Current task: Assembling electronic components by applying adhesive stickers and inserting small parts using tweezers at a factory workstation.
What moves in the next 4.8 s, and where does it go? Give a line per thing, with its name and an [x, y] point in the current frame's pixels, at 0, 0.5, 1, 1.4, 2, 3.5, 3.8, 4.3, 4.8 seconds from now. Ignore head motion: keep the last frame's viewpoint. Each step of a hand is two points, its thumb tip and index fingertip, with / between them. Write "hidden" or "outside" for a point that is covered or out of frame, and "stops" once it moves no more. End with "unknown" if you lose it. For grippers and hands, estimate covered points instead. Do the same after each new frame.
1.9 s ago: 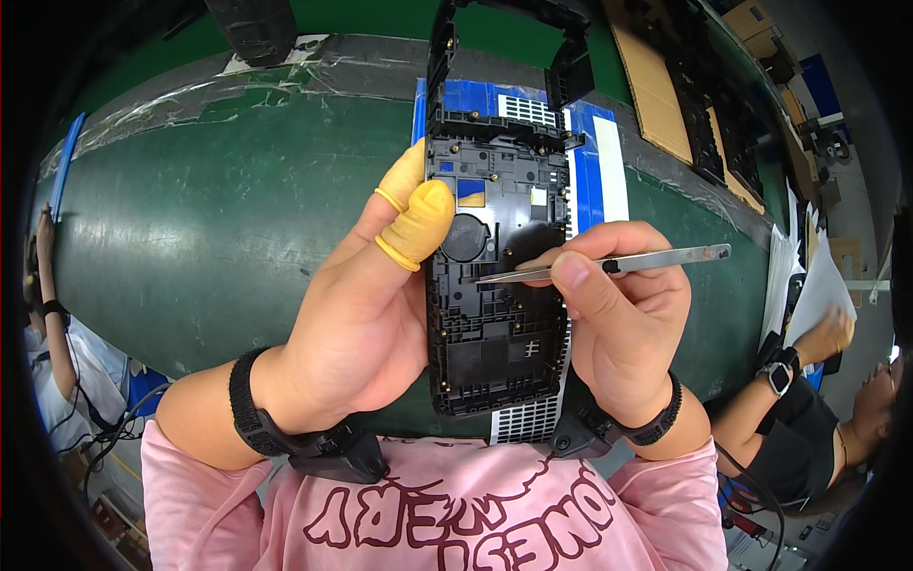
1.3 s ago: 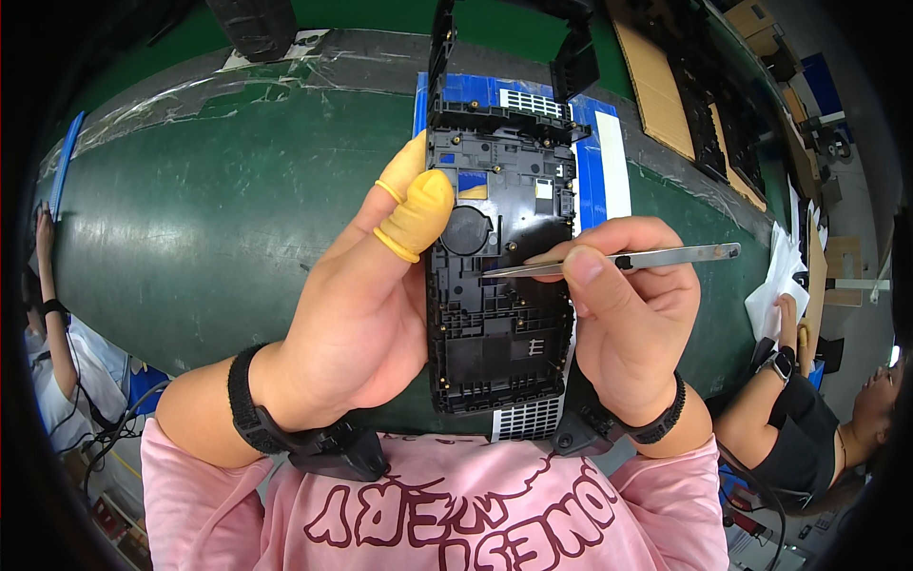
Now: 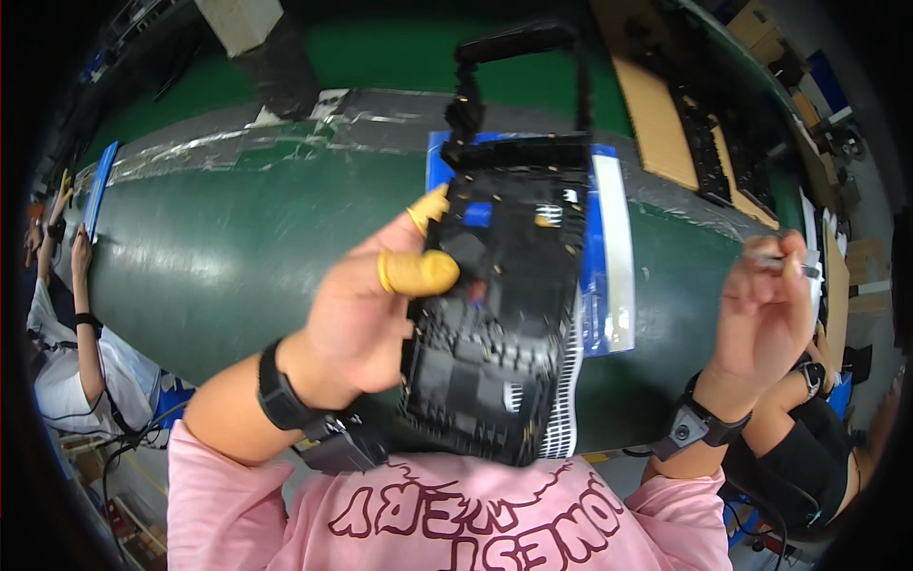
metal tweezers: [787, 266] [789, 315] [783, 377] [769, 435] [614, 232] [587, 321] [590, 320] [612, 251] [608, 252]
black plastic housing: [499, 271] [477, 45] [428, 37] stops
black plastic housing: [702, 140] [702, 140] [700, 152] [653, 99] [390, 203] [453, 274] [457, 271] [386, 201] [358, 203]
left hand: [452, 252]/[495, 179] [560, 27]/[553, 4] [686, 133]/[674, 126] [641, 74]/[644, 79] [324, 159]/[373, 155] [415, 231]/[464, 208] [447, 267]/[463, 208] [394, 281]/[375, 146] [302, 167]/[353, 150]
right hand: [797, 268]/[786, 243] outside unknown

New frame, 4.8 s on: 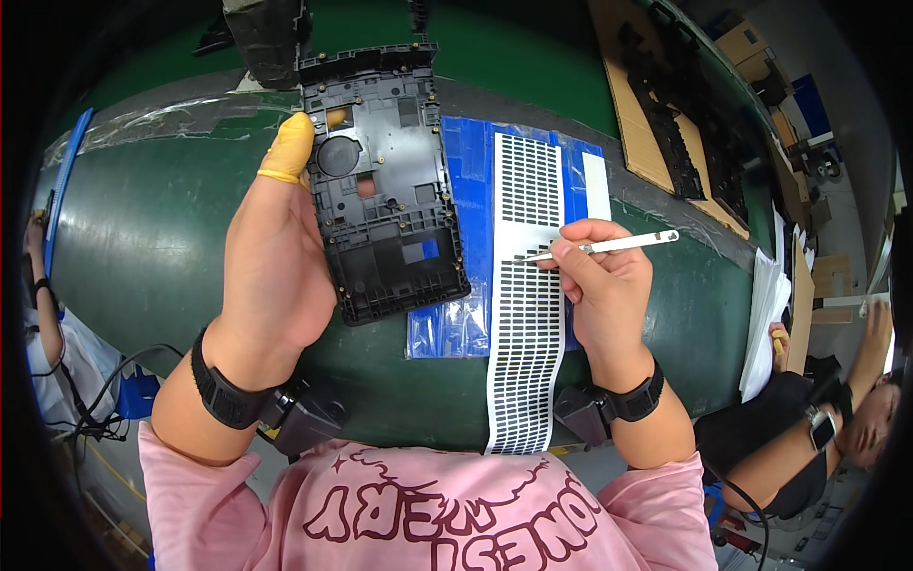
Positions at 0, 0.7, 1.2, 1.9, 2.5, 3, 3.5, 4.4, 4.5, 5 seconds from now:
metal tweezers: [602, 247] [594, 299] [591, 299] [588, 299] [593, 299] [587, 295] [596, 301] [746, 243] [744, 241] [617, 243]
black plastic housing: [382, 171] [500, 270] [496, 272] [495, 272] [490, 269] [486, 275] [492, 284] [553, 35] stops
black plastic housing: [666, 131] [666, 131] [666, 131] [666, 131] [666, 131] [666, 131] [666, 131] [669, 149] [668, 148] [458, 88]
left hand: [307, 128]/[362, 117] [439, 223]/[485, 215] [441, 227]/[487, 212] [442, 225]/[487, 214] [431, 219]/[486, 215] [426, 227]/[475, 227] [460, 266]/[481, 232] [666, 127]/[647, 109] [660, 131]/[646, 117] [409, 16]/[442, 38]
right hand: [563, 245]/[566, 230] [558, 306]/[568, 274] [558, 303]/[567, 273] [558, 301]/[565, 271] [574, 301]/[583, 268] [560, 296]/[565, 266] [586, 300]/[589, 263] [755, 246]/[749, 228] [754, 245]/[748, 226] [575, 242]/[569, 233]

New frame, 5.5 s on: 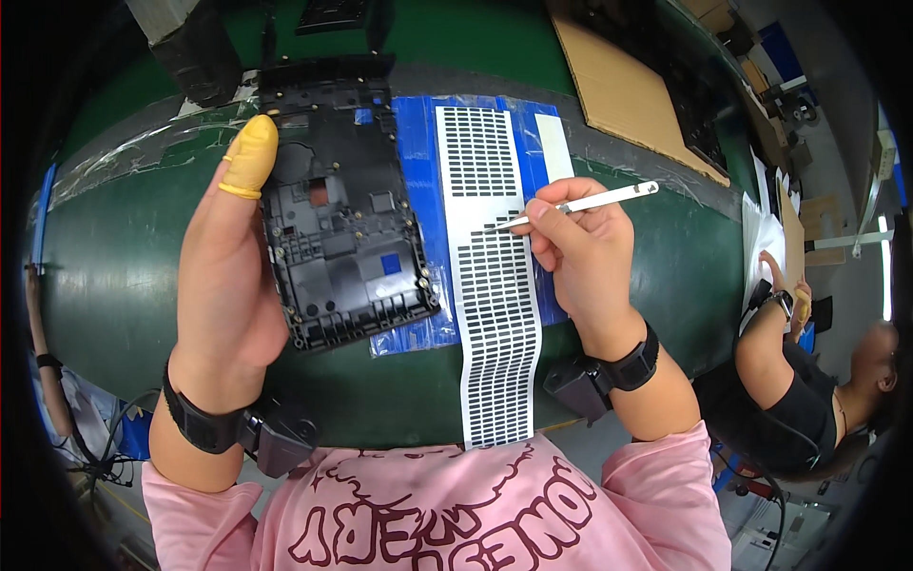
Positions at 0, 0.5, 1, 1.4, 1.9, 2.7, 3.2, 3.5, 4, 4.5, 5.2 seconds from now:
metal tweezers: [578, 206] [572, 209] [563, 280] [558, 284] [558, 283] [585, 206] [577, 204] [577, 211] [571, 269] [568, 263] [567, 262]
black plastic housing: [342, 197] [370, 204] [443, 230] [440, 233] [437, 236] [383, 176] [343, 171] [379, 180] [466, 251] stops
left hand: [262, 131]/[318, 122] [301, 147]/[359, 129] [366, 165]/[431, 143] [369, 171]/[428, 147] [369, 171]/[431, 149] [368, 223]/[347, 106] [249, 116]/[324, 101] [293, 126]/[381, 113] [388, 188]/[460, 191] [389, 196]/[457, 190] [395, 194]/[464, 186]
right hand: [538, 206]/[542, 194] [550, 207]/[553, 190] [526, 292]/[530, 253] [528, 295]/[528, 255] [526, 290]/[530, 253] [549, 204]/[551, 183] [534, 208]/[534, 192] [551, 209]/[549, 188] [542, 278]/[547, 238] [543, 270]/[544, 233] [538, 268]/[540, 229]

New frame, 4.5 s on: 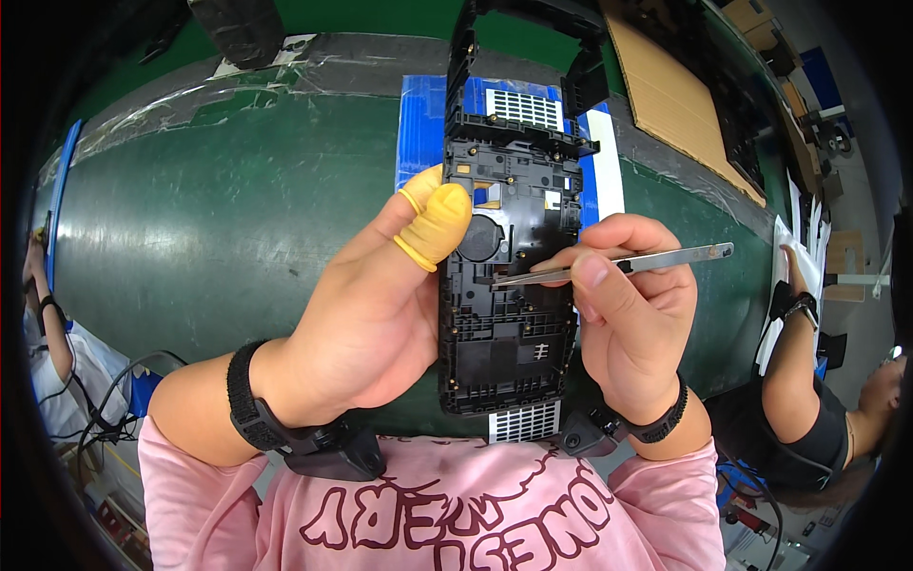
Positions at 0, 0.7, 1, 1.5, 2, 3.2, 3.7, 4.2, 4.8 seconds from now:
metal tweezers: [613, 266] [612, 264] [618, 258] [730, 210] [762, 231] [640, 201] [661, 199] [690, 205] [672, 193]
black plastic housing: [514, 243] [511, 242] [506, 242] [462, 16] hidden hidden outside stops
black plastic housing: hidden hidden hidden [722, 30] [738, 46] hidden [322, 207] [449, 2] [268, 77]
blue board with sticker sheet: [508, 208] [508, 208] [508, 208] [508, 208] [508, 208] [508, 208] [501, 216] [526, 203] [515, 202]
left hand: [438, 174]/[506, 178] [446, 173]/[513, 173] [440, 182]/[497, 181] outside [655, 67]/[659, 60] outside [293, 143]/[329, 152] [367, 55]/[388, 65] [366, 109]/[388, 98]
right hand: [588, 270]/[592, 232] [582, 267]/[588, 227] [610, 253]/[606, 220] [735, 197]/[723, 181] [758, 214]/[753, 203] [611, 210]/[611, 193] [647, 195]/[636, 189] [670, 197]/[661, 189] [650, 184]/[639, 177]

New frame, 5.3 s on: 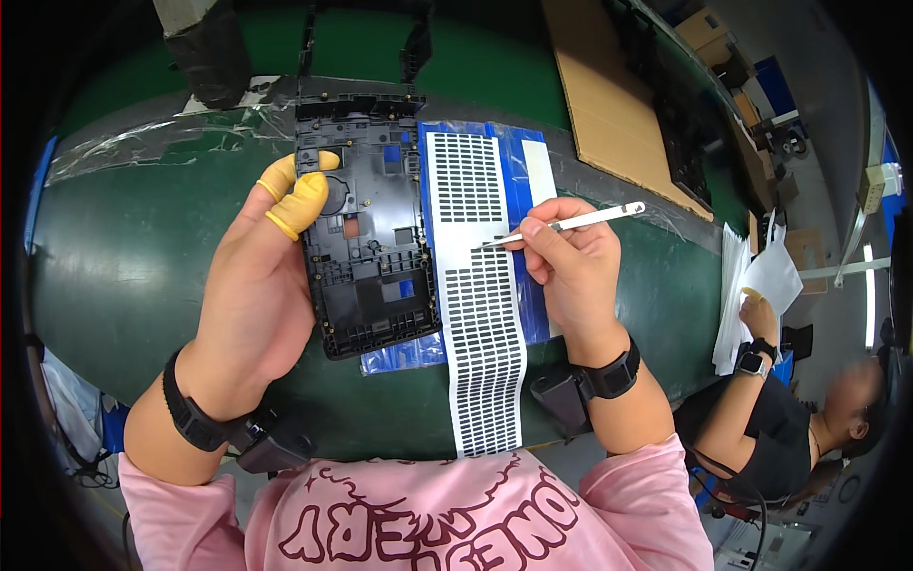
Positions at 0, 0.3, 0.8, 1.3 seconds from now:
metal tweezers: [564, 226] [569, 225] [590, 259] [545, 312]
black plastic housing: [365, 214] [382, 217] [390, 247] [434, 273]
left hand: [309, 175]/[341, 156] [316, 182]/[348, 167] [347, 210]/[382, 187] [393, 243]/[425, 211]
right hand: [530, 222]/[533, 213] [529, 225]/[533, 216] [562, 263]/[565, 240] [512, 319]/[516, 291]

